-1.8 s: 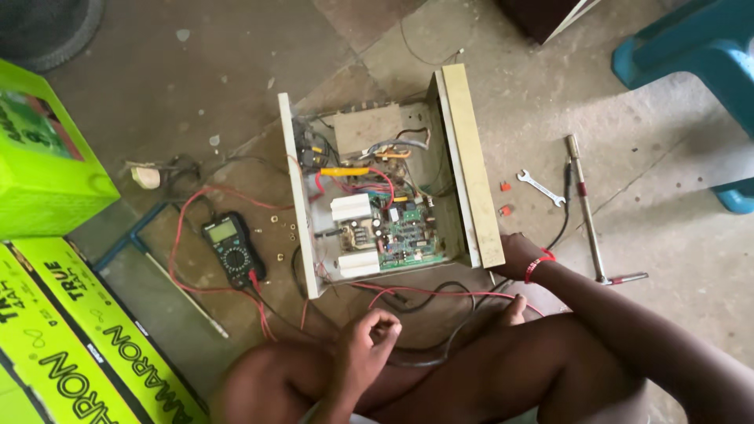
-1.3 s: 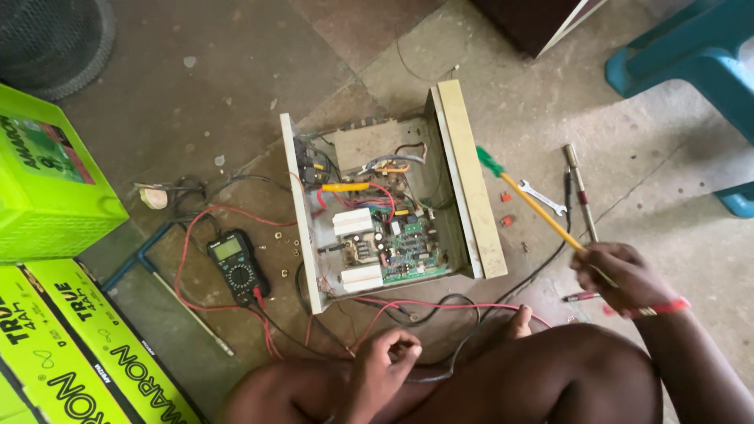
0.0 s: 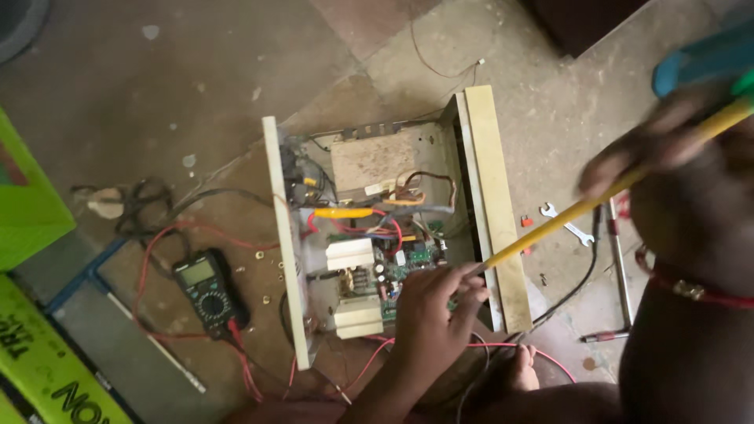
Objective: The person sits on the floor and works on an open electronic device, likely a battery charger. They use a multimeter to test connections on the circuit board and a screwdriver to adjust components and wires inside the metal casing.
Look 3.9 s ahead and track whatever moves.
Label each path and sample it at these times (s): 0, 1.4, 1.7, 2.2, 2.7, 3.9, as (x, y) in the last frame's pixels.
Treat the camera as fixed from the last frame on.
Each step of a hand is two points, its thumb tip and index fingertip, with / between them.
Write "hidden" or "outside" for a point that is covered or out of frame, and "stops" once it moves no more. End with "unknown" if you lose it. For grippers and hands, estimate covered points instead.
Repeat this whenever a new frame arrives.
long screwdriver with green handle and yellow shaft: (624, 183) (508, 107) (547, 104) (660, 200) (625, 224) (611, 254)
left hand: (486, 289)/(481, 278) (542, 313)/(545, 294) (533, 304)/(535, 292) (434, 248)/(442, 237) (435, 256)/(447, 252) (430, 248)/(439, 248)
right hand: (674, 149)/(656, 145) (481, 139)/(490, 125) (504, 126)/(515, 116) (710, 199)/(681, 197) (722, 208)/(681, 200) (615, 255)/(610, 243)

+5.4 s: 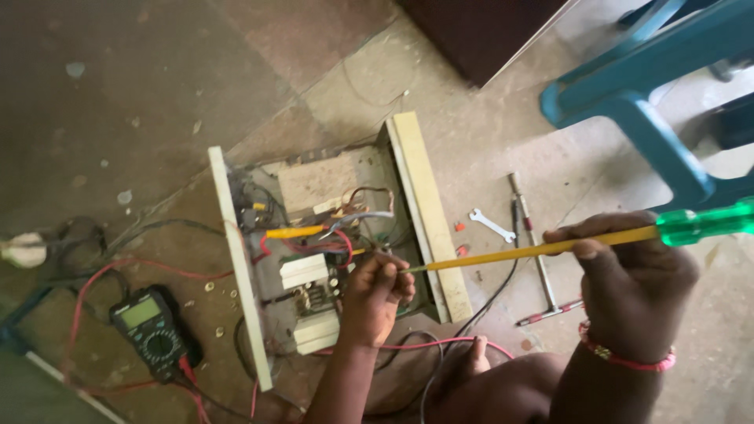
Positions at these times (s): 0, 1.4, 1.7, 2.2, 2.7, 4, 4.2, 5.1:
long screwdriver with green handle and yellow shaft: (595, 241) (683, 257) (688, 282) (576, 303) (580, 290) (518, 117) (515, 119) (466, 142)
left hand: (389, 268)/(398, 268) (453, 322)/(454, 313) (447, 326)/(446, 314) (439, 324)/(441, 313) (429, 315)/(431, 308) (374, 239)/(374, 222) (370, 241)/(373, 224) (379, 235)/(369, 239)
right hand: (577, 241)/(580, 236) (668, 295)/(649, 229) (731, 307)/(695, 231) (645, 285)/(638, 232) (606, 254)/(622, 210) (495, 135)/(530, 67) (493, 135)/(528, 69) (461, 171)/(471, 96)

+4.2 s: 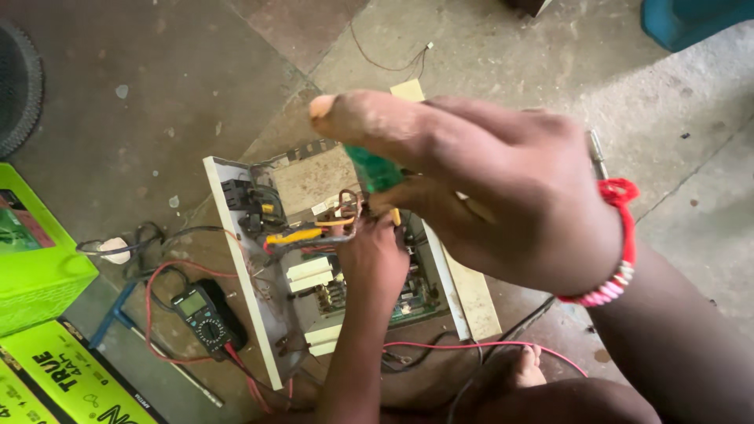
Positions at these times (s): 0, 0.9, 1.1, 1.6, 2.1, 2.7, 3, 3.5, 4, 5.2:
long screwdriver with green handle and yellow shaft: (379, 174) (364, 187) (361, 190) (371, 181) (386, 181) (402, 190) (410, 195) (435, 182) (441, 182) (432, 180)
left hand: (392, 238)/(395, 219) (404, 230)/(396, 233) (417, 228)/(402, 219) (417, 228)/(404, 222) (410, 229)/(402, 230) (428, 226)/(411, 206) (409, 238)/(418, 226) (395, 247)/(400, 239) stops
right hand: (377, 187)/(351, 114) (385, 212)/(328, 141) (386, 201)/(319, 141) (394, 189)/(333, 124) (405, 197)/(362, 128) (414, 215)/(376, 150) (421, 206)/(390, 146) (432, 194)/(431, 132) (438, 185)/(439, 130) (426, 180)/(441, 129)

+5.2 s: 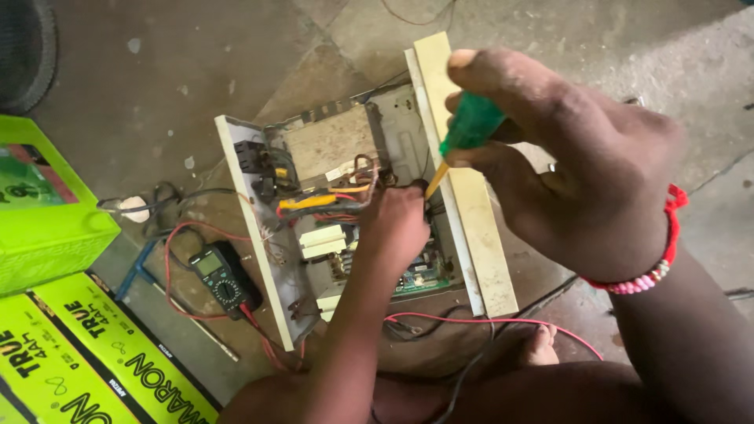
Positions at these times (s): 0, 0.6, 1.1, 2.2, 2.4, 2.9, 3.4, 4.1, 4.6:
long screwdriver with green handle and yellow shaft: (463, 135) (417, 146) (484, 169) (485, 197) (488, 198) (490, 195) (486, 208) (479, 198) (477, 198)
left hand: (412, 215)/(415, 208) (413, 312)/(421, 309) (441, 295)/(452, 294) (444, 297)/(455, 296) (446, 297)/(456, 295) (447, 298)/(456, 298) (455, 299)/(469, 310) (473, 309)/(477, 313) (472, 310)/(476, 314)
right hand: (455, 137)/(479, 71) (428, 151)/(444, 67) (541, 152)/(527, 122) (503, 201)/(504, 166) (555, 164)/(523, 165) (569, 165)/(519, 158) (566, 182)/(530, 171) (522, 179)/(507, 174) (523, 182)/(509, 172)

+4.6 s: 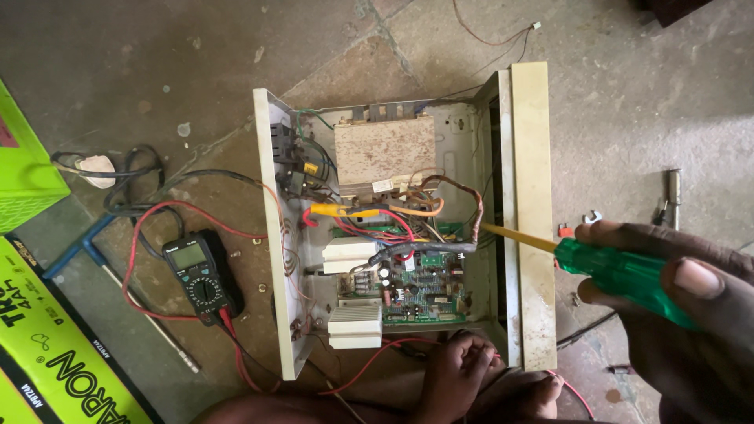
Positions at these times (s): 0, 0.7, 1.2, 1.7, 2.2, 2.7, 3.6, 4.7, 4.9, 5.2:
long screwdriver with green handle and yellow shaft: (586, 259) (685, 367) (702, 405) (643, 386) (586, 379) (571, 376) (555, 381) (578, 368) (558, 363) (557, 364)
left hand: (489, 350)/(491, 353) (457, 331)/(466, 336) (450, 325)/(455, 323) (462, 341)/(467, 337) (469, 341)/(471, 339) (470, 337)/(473, 336) (472, 335)/(474, 336) stops
right hand: (678, 266)/(619, 238) outside outside (673, 411)/outside (618, 392)/outside (623, 397)/outside (602, 403)/outside (614, 387)/(687, 410) (583, 360)/(655, 390) (586, 369)/(659, 407)

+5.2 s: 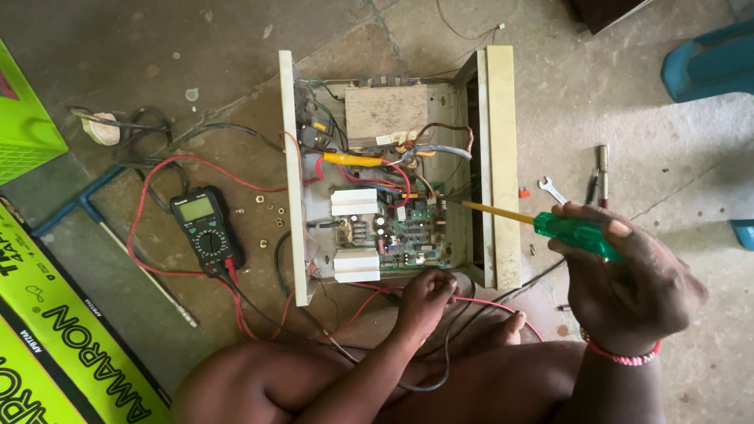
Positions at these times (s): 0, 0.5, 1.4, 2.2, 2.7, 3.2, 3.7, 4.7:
long screwdriver with green handle and yellow shaft: (545, 224) (591, 232) (532, 184) (552, 194) (616, 254) (614, 290) (525, 240) (506, 238)
left hand: (453, 284)/(454, 285) (454, 283)/(456, 285) (454, 283)/(457, 286) (454, 284)/(458, 288) (436, 261)/(442, 256) (453, 282)/(456, 284) (463, 291)/(464, 295) (460, 290)/(462, 294)
right hand: (564, 232)/(617, 222) (633, 246)/(675, 234) (540, 197)/(588, 173) (570, 206)/(632, 181) (651, 253)/(684, 227) (597, 260)/(665, 235) (545, 247)/(610, 228) (538, 257)/(577, 230)

